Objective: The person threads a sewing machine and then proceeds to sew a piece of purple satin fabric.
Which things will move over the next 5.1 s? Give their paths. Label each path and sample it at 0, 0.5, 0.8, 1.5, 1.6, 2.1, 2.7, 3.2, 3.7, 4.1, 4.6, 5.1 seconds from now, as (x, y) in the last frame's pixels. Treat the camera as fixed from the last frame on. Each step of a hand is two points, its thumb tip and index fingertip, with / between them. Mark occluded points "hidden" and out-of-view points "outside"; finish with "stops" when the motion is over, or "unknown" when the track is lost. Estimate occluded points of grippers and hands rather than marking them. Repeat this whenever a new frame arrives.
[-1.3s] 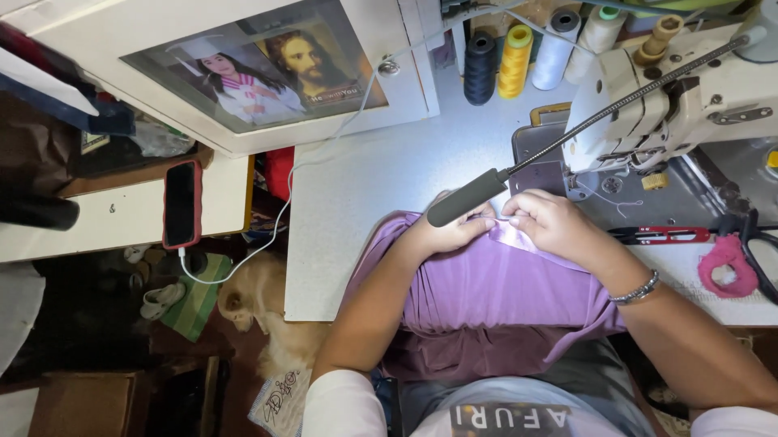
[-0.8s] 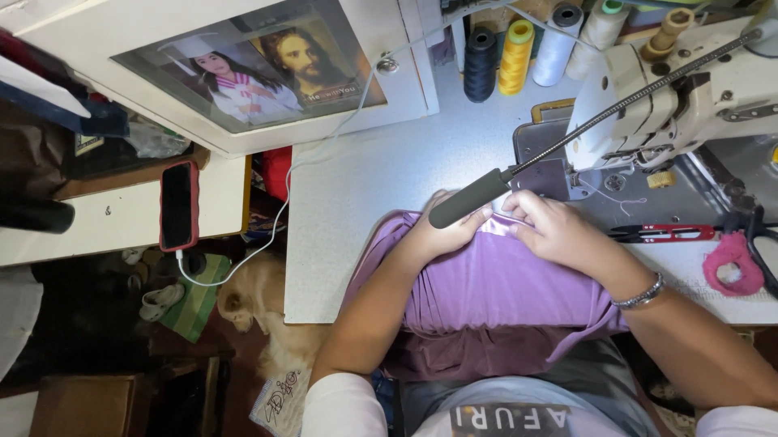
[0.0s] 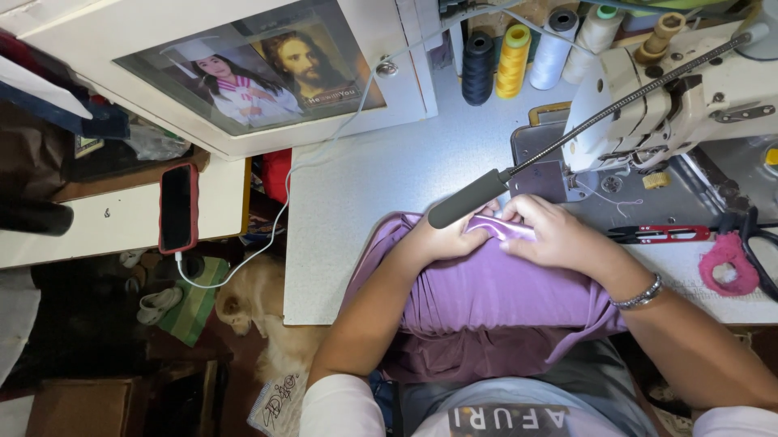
left hand: (496, 232)/(500, 206) (489, 212)/(498, 201) (492, 209)/(500, 203) (493, 209)/(498, 194) (492, 212)/(498, 198) (492, 213)/(503, 203) (499, 209)/(499, 198) (491, 214)/(498, 202) (490, 220)/(492, 213) (491, 219)/(492, 211) (488, 209)/(490, 200) (485, 207)/(486, 196)
right hand: (505, 245)/(505, 216) (507, 242)/(508, 214) (522, 223)/(514, 211) (524, 209)/(516, 209) (523, 209)/(516, 211) (525, 215)/(519, 215) (524, 215)/(516, 218) (519, 221)/(513, 222) (519, 226)/(516, 219) (515, 223)/(510, 213) (521, 209)/(512, 207) (516, 219)/(511, 207)

